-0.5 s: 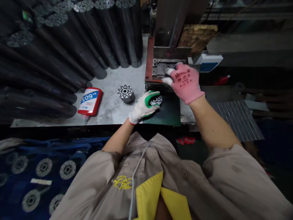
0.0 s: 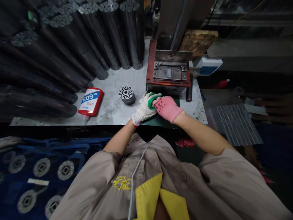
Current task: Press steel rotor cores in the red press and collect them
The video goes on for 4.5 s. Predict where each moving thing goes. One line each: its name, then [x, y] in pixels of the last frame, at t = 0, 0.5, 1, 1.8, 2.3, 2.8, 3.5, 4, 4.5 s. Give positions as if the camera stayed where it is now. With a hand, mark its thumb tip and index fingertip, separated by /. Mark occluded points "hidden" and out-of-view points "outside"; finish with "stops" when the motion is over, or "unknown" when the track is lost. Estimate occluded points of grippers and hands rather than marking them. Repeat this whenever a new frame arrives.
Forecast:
right hand: [159, 104]/[157, 107] [163, 80]/[167, 78] unknown

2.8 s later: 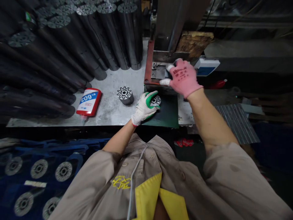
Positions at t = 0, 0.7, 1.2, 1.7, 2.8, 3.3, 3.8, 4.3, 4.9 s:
left hand: [163, 108]/[157, 93] [159, 108]/[159, 94] [163, 105]/[158, 93] [163, 107]/[156, 93] [160, 103]/[158, 93] [161, 106]/[160, 94] [163, 99]/[159, 95] [164, 106]/[161, 95] [164, 103]/[162, 95]
right hand: [161, 76]/[168, 74] [157, 105]/[156, 107] [161, 81]/[164, 79] [160, 81]/[163, 77] [158, 77]/[166, 76] [161, 102]/[159, 103] [167, 81]/[170, 77] [165, 101]/[161, 103] [172, 102]/[169, 100]

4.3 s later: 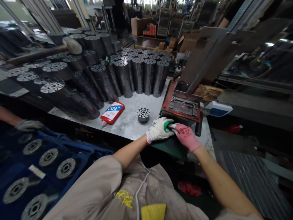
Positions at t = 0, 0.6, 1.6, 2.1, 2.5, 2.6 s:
slotted steel rotor core: [169, 127] [169, 125] [173, 130] [167, 135] [173, 127] [172, 128]
left hand: [174, 133]/[173, 122] [175, 130]/[175, 122] [168, 121]/[171, 120] [159, 123]/[159, 120] stops
right hand: [177, 129]/[172, 129] [184, 132]/[180, 128] [166, 136]/[174, 122] [161, 138]/[166, 125] [165, 132]/[171, 117] [163, 132]/[169, 118]

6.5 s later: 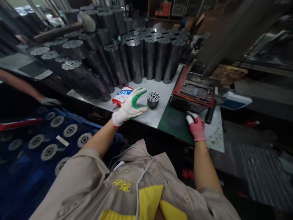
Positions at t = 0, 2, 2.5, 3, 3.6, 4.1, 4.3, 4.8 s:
slotted steel rotor core: [153, 98] [176, 113] [175, 113] [176, 112] [177, 113] [175, 114] [175, 114] [177, 111]
left hand: [150, 109]/[146, 91] [182, 120]/[178, 106] [181, 120]/[179, 106] [183, 121]/[179, 106] [180, 120]/[179, 107] [181, 121]/[180, 107] [179, 120]/[181, 108] [181, 115]/[181, 107]

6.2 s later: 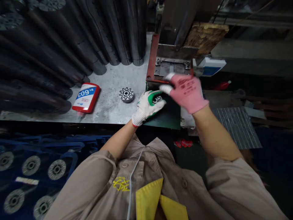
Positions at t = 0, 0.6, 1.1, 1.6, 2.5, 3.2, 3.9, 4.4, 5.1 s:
left hand: [164, 103]/[161, 93] [163, 108]/[160, 92] [162, 107]/[160, 93] [162, 108]/[160, 93] [161, 108]/[161, 94] [165, 107]/[159, 92] [165, 107]/[160, 93] [164, 103]/[161, 93] [162, 108]/[160, 93]
right hand: [160, 89]/[164, 85] [162, 101]/[160, 101] [161, 104]/[158, 104] [159, 101]/[159, 100] [158, 104]/[156, 106] [163, 91]/[162, 91] [164, 88]/[162, 87] [158, 93]/[161, 89] [161, 104]/[159, 104]

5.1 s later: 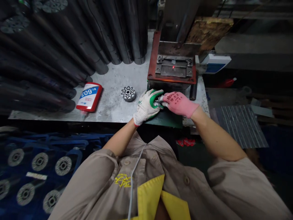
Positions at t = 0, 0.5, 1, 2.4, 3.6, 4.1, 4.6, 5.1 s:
small silver rectangular magnet: [174, 62] [170, 92] hidden hidden hidden hidden hidden hidden
right hand: [163, 102]/[161, 102] [171, 94]/[166, 90] [165, 70]/[173, 67] [163, 96]/[162, 95] [162, 83]/[167, 79] [165, 94]/[163, 94] [170, 73]/[177, 69] [161, 103]/[159, 105]

